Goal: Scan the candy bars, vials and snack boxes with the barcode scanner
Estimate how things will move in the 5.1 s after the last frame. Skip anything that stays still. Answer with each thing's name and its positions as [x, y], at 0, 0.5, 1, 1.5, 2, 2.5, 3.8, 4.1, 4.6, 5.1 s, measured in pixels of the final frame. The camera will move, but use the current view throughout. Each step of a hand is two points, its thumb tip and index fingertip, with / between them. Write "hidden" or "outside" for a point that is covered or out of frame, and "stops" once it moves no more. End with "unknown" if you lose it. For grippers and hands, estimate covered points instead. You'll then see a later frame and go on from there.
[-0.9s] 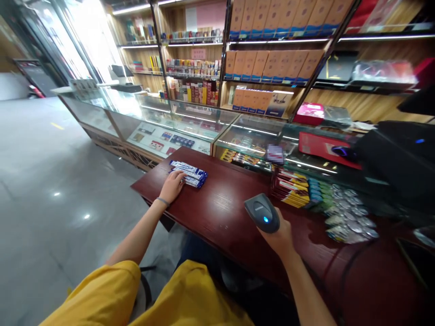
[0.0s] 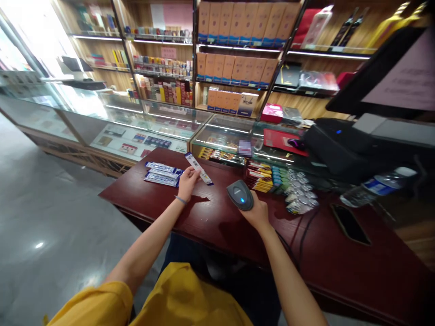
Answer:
gray handheld barcode scanner: [240, 195] [260, 203] [257, 207] [292, 213] [312, 219] [287, 211] [212, 201] [230, 200] [251, 212] [261, 215]
blue and white candy bar: [198, 168] [232, 181] [233, 181] [260, 189] [274, 198] [266, 196] stops
blue and white candy bar: hidden hidden hidden hidden hidden hidden [164, 181] [195, 176] [224, 187] [227, 186]
left hand: [200, 171]/[199, 169] [233, 182]/[234, 179] [233, 182]/[233, 178] [250, 191]/[254, 189] [265, 199]/[269, 199] [242, 194]/[251, 190] [165, 178]/[169, 171] [196, 177]/[196, 170] [224, 187]/[224, 181] [227, 188]/[225, 181]
right hand: [239, 203]/[244, 193] [262, 213]/[266, 202] [263, 217]/[263, 204] [289, 220]/[298, 210] [306, 226]/[315, 218] [284, 219]/[292, 210] [216, 206]/[217, 198] [231, 207]/[234, 196] [252, 220]/[254, 209] [261, 219]/[266, 208]

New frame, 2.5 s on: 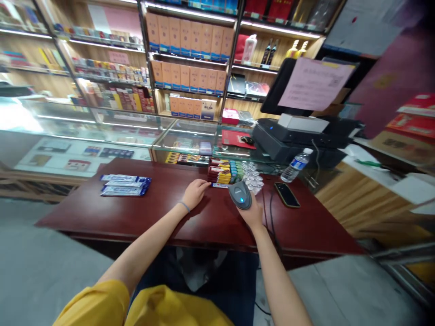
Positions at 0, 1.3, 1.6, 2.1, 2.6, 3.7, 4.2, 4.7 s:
gray handheld barcode scanner: [240, 195] [177, 201] [193, 195] [212, 202] [221, 202] [250, 204] [226, 198] [199, 199]
blue and white candy bar: hidden [122, 191] [155, 180] [185, 185] [188, 183] [230, 189] [222, 190] [222, 190]
left hand: [204, 188]/[212, 183] [124, 188]/[128, 180] [158, 181]/[159, 175] [187, 186]/[188, 180] [189, 186]/[189, 180] [222, 189]/[228, 185] [167, 183]/[174, 176] [120, 190]/[126, 178]
right hand: [238, 202]/[244, 193] [181, 204]/[181, 197] [195, 202]/[197, 191] [214, 209]/[215, 199] [221, 206]/[224, 196] [252, 210]/[254, 199] [228, 205]/[229, 194] [202, 204]/[202, 194]

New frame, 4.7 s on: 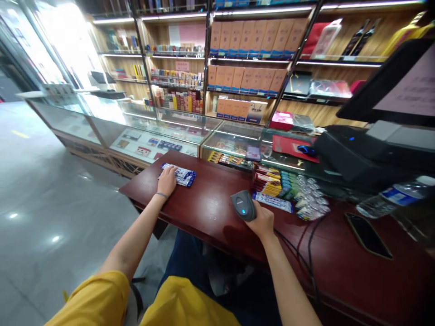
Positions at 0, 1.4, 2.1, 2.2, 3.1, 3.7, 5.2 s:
gray handheld barcode scanner: [243, 206] [245, 209] [243, 211] [243, 211] [284, 219] [312, 231] [240, 209]
blue and white candy bar: hidden [217, 177] [222, 184] [222, 184] [259, 186] [278, 203] [272, 202]
left hand: [173, 178]/[178, 169] [215, 176]/[213, 174] [223, 187]/[225, 179] [222, 187]/[224, 179] [254, 195]/[261, 187] [281, 210]/[287, 207] [177, 182]/[182, 178]
right hand: [246, 211]/[247, 201] [250, 214]/[252, 204] [248, 217]/[248, 206] [249, 218]/[248, 207] [284, 227]/[289, 215] [314, 240]/[320, 227] [246, 212]/[246, 203]

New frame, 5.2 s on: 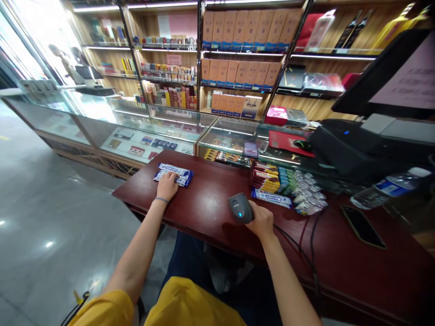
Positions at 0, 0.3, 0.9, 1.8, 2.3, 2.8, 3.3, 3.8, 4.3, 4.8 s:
gray handheld barcode scanner: [241, 208] [242, 208] [245, 207] [240, 208] [251, 207] [293, 219] [305, 229] [305, 227] [280, 213] [242, 203]
blue and white candy bar: [173, 180] [175, 180] [200, 168] [214, 179] [216, 178] [262, 188] [272, 198] stops
left hand: [175, 183]/[180, 178] [176, 182]/[180, 179] [201, 169]/[198, 165] [216, 182]/[217, 172] [220, 181]/[219, 170] [259, 191]/[264, 188] [273, 202]/[282, 199] [274, 202]/[284, 200] [226, 185]/[231, 181] [175, 174]/[177, 167]
right hand: [247, 211]/[247, 202] [247, 211]/[247, 202] [248, 211]/[250, 201] [247, 214]/[246, 204] [254, 216]/[256, 203] [293, 226]/[300, 214] [309, 234]/[316, 223] [309, 233]/[315, 221] [279, 219]/[286, 208] [245, 207]/[248, 197]

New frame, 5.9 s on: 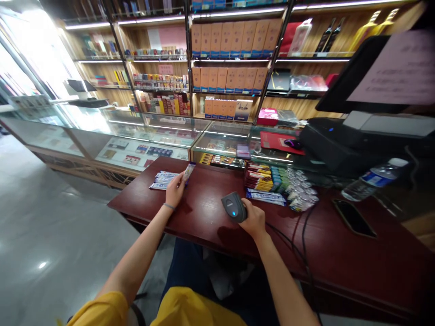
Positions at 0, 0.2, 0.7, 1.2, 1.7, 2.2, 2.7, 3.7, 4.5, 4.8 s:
gray handheld barcode scanner: [234, 207] [235, 207] [232, 210] [231, 210] [230, 211] [254, 209] [299, 219] [275, 216] [226, 204] [225, 205]
blue and white candy bar: [186, 176] [206, 178] [201, 179] [198, 178] [198, 177] [206, 174] [269, 192] [266, 199] stops
left hand: [186, 179]/[186, 172] [205, 180]/[205, 175] [201, 179]/[200, 178] [197, 178]/[194, 179] [196, 179]/[194, 179] [211, 177]/[207, 172] [267, 191]/[268, 191] [229, 188]/[236, 183] [170, 183]/[173, 176] [170, 185]/[174, 181]
right hand: [238, 211]/[239, 200] [239, 211]/[241, 200] [238, 213]/[237, 203] [237, 214]/[236, 203] [234, 217]/[235, 205] [257, 217]/[259, 204] [300, 226]/[306, 215] [281, 224]/[283, 211] [231, 209]/[230, 198] [231, 209]/[230, 199]

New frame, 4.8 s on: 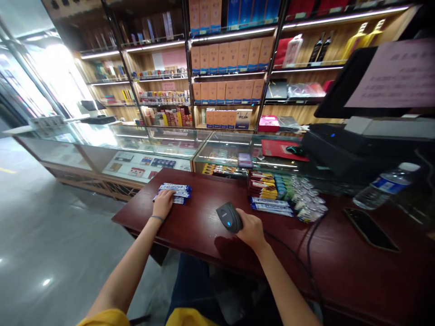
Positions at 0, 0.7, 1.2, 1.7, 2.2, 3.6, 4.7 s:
gray handheld barcode scanner: [229, 217] [235, 217] [236, 215] [234, 217] [248, 216] [308, 233] [234, 218]
blue and white candy bar: [169, 199] [198, 186] [211, 188] [213, 188] [215, 188] [277, 205] hidden
left hand: [173, 197]/[177, 193] [201, 186]/[199, 190] [211, 191]/[210, 186] [207, 191]/[210, 188] [214, 192]/[214, 187] [267, 205]/[274, 201] [162, 200]/[166, 193]
right hand: [235, 222]/[233, 211] [240, 220]/[241, 209] [241, 221]/[242, 209] [240, 224]/[239, 215] [253, 225]/[254, 211] [312, 240]/[317, 227] [242, 224]/[239, 211]

